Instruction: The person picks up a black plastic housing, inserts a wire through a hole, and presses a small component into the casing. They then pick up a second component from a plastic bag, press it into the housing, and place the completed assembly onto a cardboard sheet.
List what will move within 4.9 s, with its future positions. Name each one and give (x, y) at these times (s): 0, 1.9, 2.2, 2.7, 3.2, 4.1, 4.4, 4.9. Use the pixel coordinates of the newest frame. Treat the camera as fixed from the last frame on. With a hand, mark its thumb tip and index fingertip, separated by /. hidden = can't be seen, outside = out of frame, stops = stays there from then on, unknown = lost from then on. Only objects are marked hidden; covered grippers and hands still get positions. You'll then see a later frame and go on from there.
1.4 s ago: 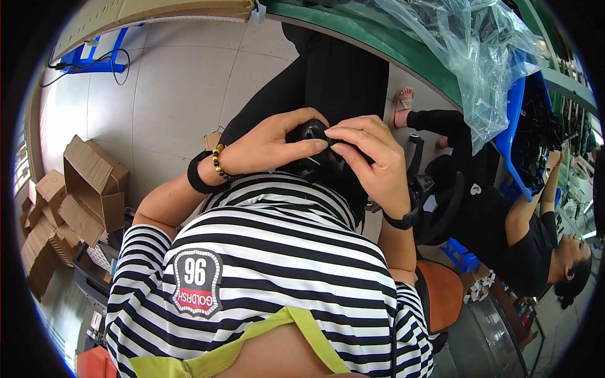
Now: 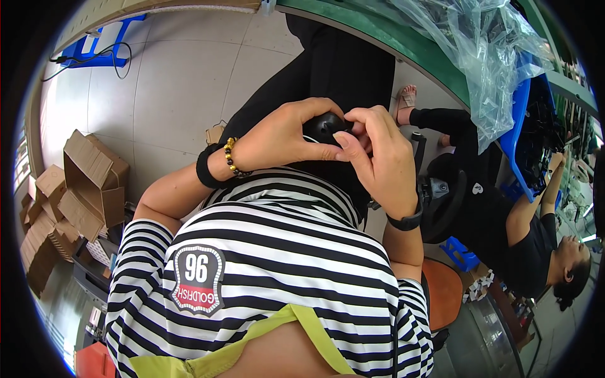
left hand: (340, 161)/(341, 123) (337, 153)/(342, 121) (336, 152)/(342, 121) (327, 147)/(333, 116) unknown
right hand: (340, 132)/(354, 127) (349, 142)/(359, 131) (351, 142)/(360, 128) (348, 136)/(356, 124) (343, 138)/(352, 124) (337, 136)/(349, 113) (339, 139)/(349, 114) (335, 144)/(345, 117)

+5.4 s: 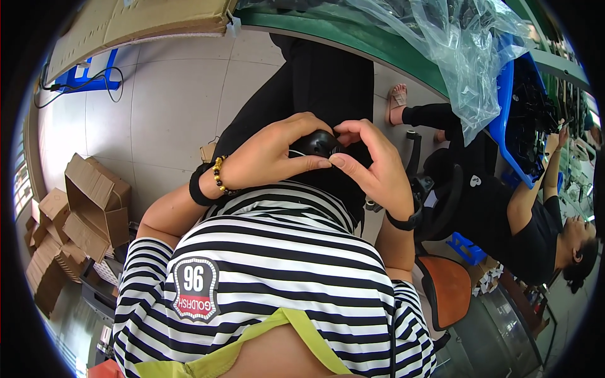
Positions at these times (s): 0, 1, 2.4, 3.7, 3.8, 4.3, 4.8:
small black knob screw: (339, 147) (336, 152) (336, 142) (332, 142) (332, 142) (331, 139) (333, 144)
left hand: (324, 166)/(329, 138) (321, 167)/(328, 140) (321, 165)/(327, 136) (317, 164)/(322, 132) stops

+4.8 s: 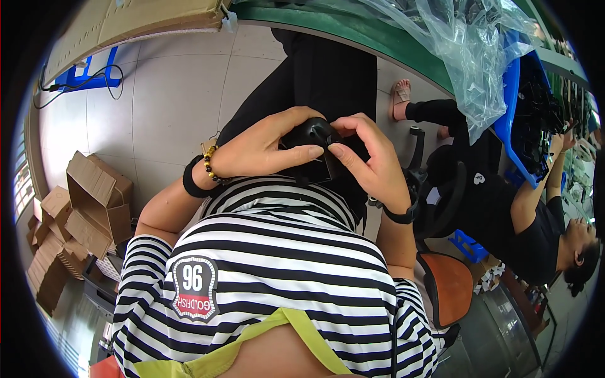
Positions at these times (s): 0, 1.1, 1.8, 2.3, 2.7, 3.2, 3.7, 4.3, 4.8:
black plastic housing with bracket and wire: (314, 140) (315, 137) (342, 127) (376, 105) (347, 114) (321, 113) (325, 128) (326, 124) (329, 120)
left hand: (321, 162)/(322, 124) (329, 172)/(313, 128) (328, 153)/(333, 110) (279, 153)/(308, 135) (324, 120)/(347, 81) (314, 129)/(317, 84) (323, 149)/(331, 101) (325, 144)/(331, 99) (331, 141)/(334, 97)
right hand: (331, 150)/(334, 129) (321, 146)/(329, 131) (333, 140)/(346, 123) (359, 128)/(386, 96) (335, 135)/(367, 103) (370, 143)/(380, 124) (486, 48)/(491, 35) (465, 29)/(472, 21) (507, 63)/(506, 50)

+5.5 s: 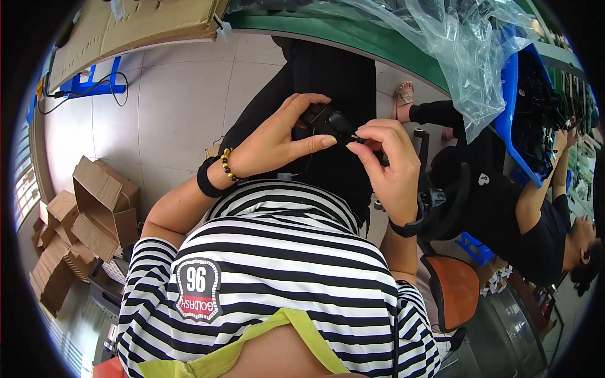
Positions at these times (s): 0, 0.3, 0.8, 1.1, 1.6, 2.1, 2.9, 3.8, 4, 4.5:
black plastic housing with bracket and wire: (333, 125) (329, 123) (328, 123) (327, 124) (332, 130) (326, 133) (339, 103) (340, 107) stops
small black knob screw: (358, 139) (348, 140) (348, 137) (345, 138) (343, 144) (336, 149) (351, 116) (354, 125) (357, 122) (352, 128)
left hand: (328, 144)/(328, 100) (328, 140)/(322, 105) (324, 136)/(328, 104) (328, 138)/(325, 106) (325, 145)/(329, 115) (323, 146)/(328, 119) (331, 112)/(335, 86) (336, 116)/(340, 86) stops
right hand: (356, 142)/(358, 129) (350, 145)/(349, 131) (348, 145)/(348, 130) (347, 144)/(347, 129) (343, 151)/(345, 138) (336, 156)/(339, 144) (346, 121)/(359, 108) (346, 134)/(364, 119) (354, 133)/(368, 116) (349, 136)/(366, 120)

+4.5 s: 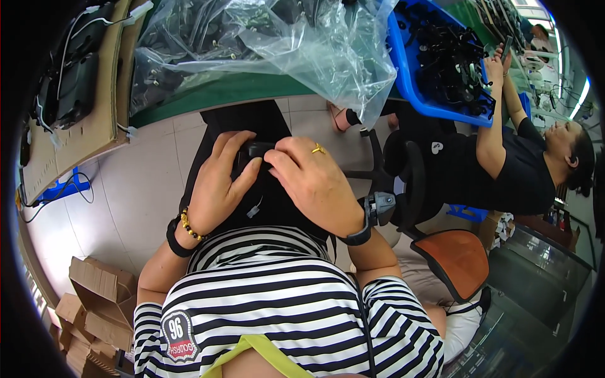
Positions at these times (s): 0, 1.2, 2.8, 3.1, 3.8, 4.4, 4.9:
left hand: (256, 162)/(250, 133) (249, 163)/(246, 135) (255, 177)/(248, 143) (258, 176)/(250, 142) (265, 179)/(256, 143) stops
right hand: (270, 171)/(276, 152) (262, 162)/(261, 141) (267, 168)/(263, 142) (266, 164)/(266, 142) (272, 166)/(267, 143) (272, 165)/(269, 142) (271, 169)/(267, 146)

